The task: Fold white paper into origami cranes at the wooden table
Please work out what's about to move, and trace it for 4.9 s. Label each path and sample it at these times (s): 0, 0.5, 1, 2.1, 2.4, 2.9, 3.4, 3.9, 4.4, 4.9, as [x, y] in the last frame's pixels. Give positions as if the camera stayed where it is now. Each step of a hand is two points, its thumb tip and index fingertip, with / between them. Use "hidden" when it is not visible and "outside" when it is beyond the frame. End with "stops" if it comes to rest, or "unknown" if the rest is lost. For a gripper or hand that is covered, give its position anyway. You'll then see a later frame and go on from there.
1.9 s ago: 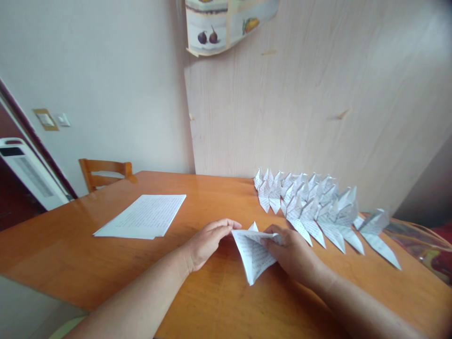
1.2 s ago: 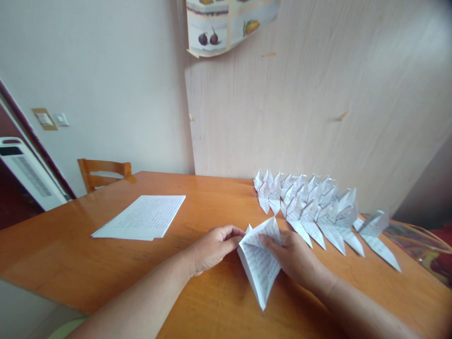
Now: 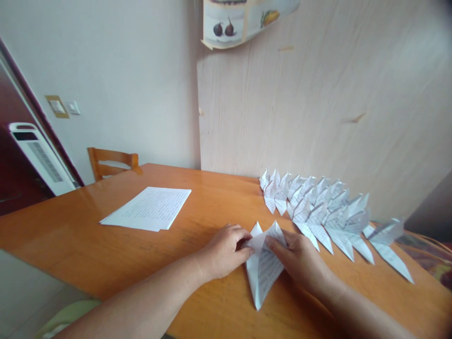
right hand: [267, 239]/[267, 251] [266, 244]/[261, 247] [281, 257]/[268, 252] [279, 250]/[288, 253] [281, 256]/[289, 270] [270, 238]/[267, 231] [271, 232]/[265, 233] [271, 244]/[266, 244] [278, 246]/[282, 254] [290, 247]/[294, 259]

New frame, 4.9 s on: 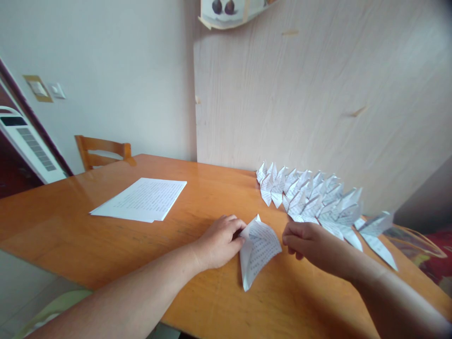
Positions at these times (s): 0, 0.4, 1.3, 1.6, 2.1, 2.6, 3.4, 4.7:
partly folded white paper crane: [257, 250] [257, 247] [255, 249] [254, 248] [252, 250] [252, 251] [251, 245] [250, 242]
left hand: [244, 239]/[247, 239] [247, 238]/[246, 240] [250, 238]/[245, 239] [250, 237]/[246, 239] [247, 242]/[247, 235] [243, 245]/[242, 236] [251, 244]/[247, 236] [240, 250]/[251, 237]
right hand: [285, 238]/[288, 249] [281, 246]/[283, 258] [272, 248]/[273, 260] [267, 245]/[272, 257] [265, 244]/[271, 250] [262, 243]/[263, 248] [266, 241]/[270, 243] [267, 234]/[261, 226]

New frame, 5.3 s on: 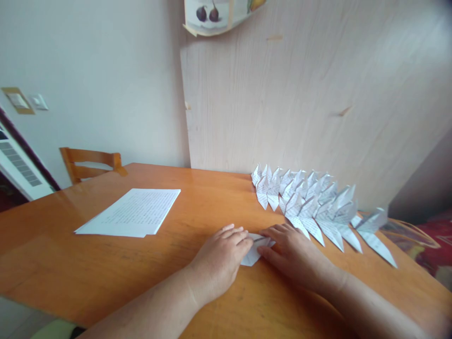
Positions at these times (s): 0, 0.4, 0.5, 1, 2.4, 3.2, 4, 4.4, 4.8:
right hand: [263, 246]/[262, 244] [266, 242]/[264, 242] [273, 231]/[271, 240] [289, 237]/[284, 238] [278, 245]/[272, 248] [283, 243]/[275, 246] [288, 233]/[289, 240] [290, 244]/[286, 247] [290, 246]/[286, 248]

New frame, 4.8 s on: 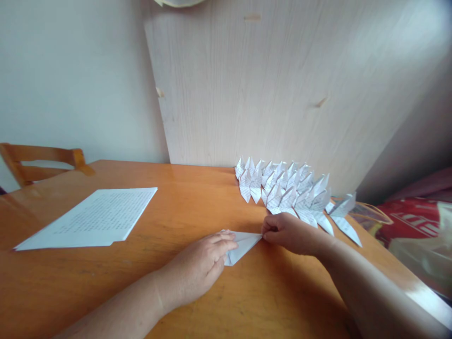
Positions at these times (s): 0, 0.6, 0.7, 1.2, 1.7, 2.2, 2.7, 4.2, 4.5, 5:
partly folded white paper crane: [237, 248] [233, 243] [230, 241] [223, 252] [223, 262] [223, 266] [229, 270] stops
left hand: [222, 257]/[240, 246] [223, 255]/[235, 246] [222, 253]/[233, 244] [216, 249]/[227, 245] [228, 261]/[227, 251] [211, 253]/[220, 245] [218, 260]/[223, 253] [218, 250]/[228, 248] [223, 246]/[230, 242] [220, 239]/[230, 240]
right hand: [270, 238]/[267, 241] [272, 222]/[270, 227] [270, 223]/[268, 228] [255, 248]/[257, 261] [243, 256]/[236, 264] [237, 261]/[235, 266] [239, 260]/[232, 263] [242, 265]/[232, 268] [240, 264]/[231, 265] [240, 262]/[236, 267]

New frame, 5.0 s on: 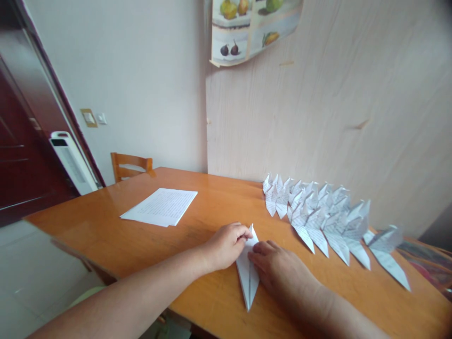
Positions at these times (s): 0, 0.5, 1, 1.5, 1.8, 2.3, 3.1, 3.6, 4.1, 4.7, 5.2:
partly folded white paper crane: [249, 266] [248, 266] [249, 268] [251, 268] [252, 267] [251, 267] [256, 283] [257, 280] [259, 281] [261, 271] [264, 273]
left hand: [245, 240]/[253, 242] [238, 242]/[245, 238] [243, 250]/[258, 248] [244, 255]/[259, 247] [243, 255]/[258, 248] [244, 254]/[259, 248] [257, 283]/[258, 282] [254, 284]/[262, 279] [259, 284]/[257, 282] [263, 291]/[272, 279] unknown
right hand: [260, 265]/[256, 268] [260, 265]/[257, 270] [259, 266]/[250, 261] [265, 268]/[258, 267] [273, 265]/[272, 274] [269, 265]/[264, 268] [273, 241]/[266, 242] [272, 239]/[270, 246] [269, 238]/[270, 246] [266, 237]/[268, 246] [263, 237]/[269, 246]

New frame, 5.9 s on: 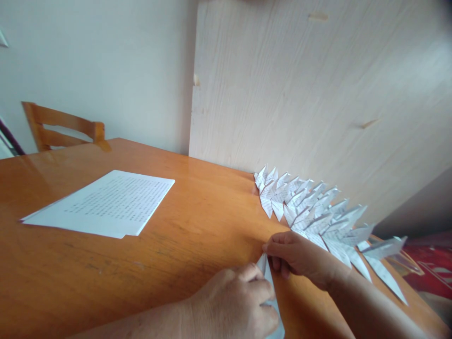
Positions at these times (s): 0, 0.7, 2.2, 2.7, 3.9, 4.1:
partly folded white paper crane: [269, 305] [270, 306] [248, 319] [247, 321] [250, 321] [249, 316]
left hand: outside/[271, 333] [278, 335]/[272, 330] [257, 261]/[256, 260] [256, 261]/[252, 260] [257, 256]/[253, 265] [254, 252]/[253, 264]
right hand: [265, 250]/[273, 264] [270, 252]/[272, 262] [264, 285]/[264, 289] [255, 270]/[262, 290] [252, 268]/[263, 288] [252, 265]/[262, 285]

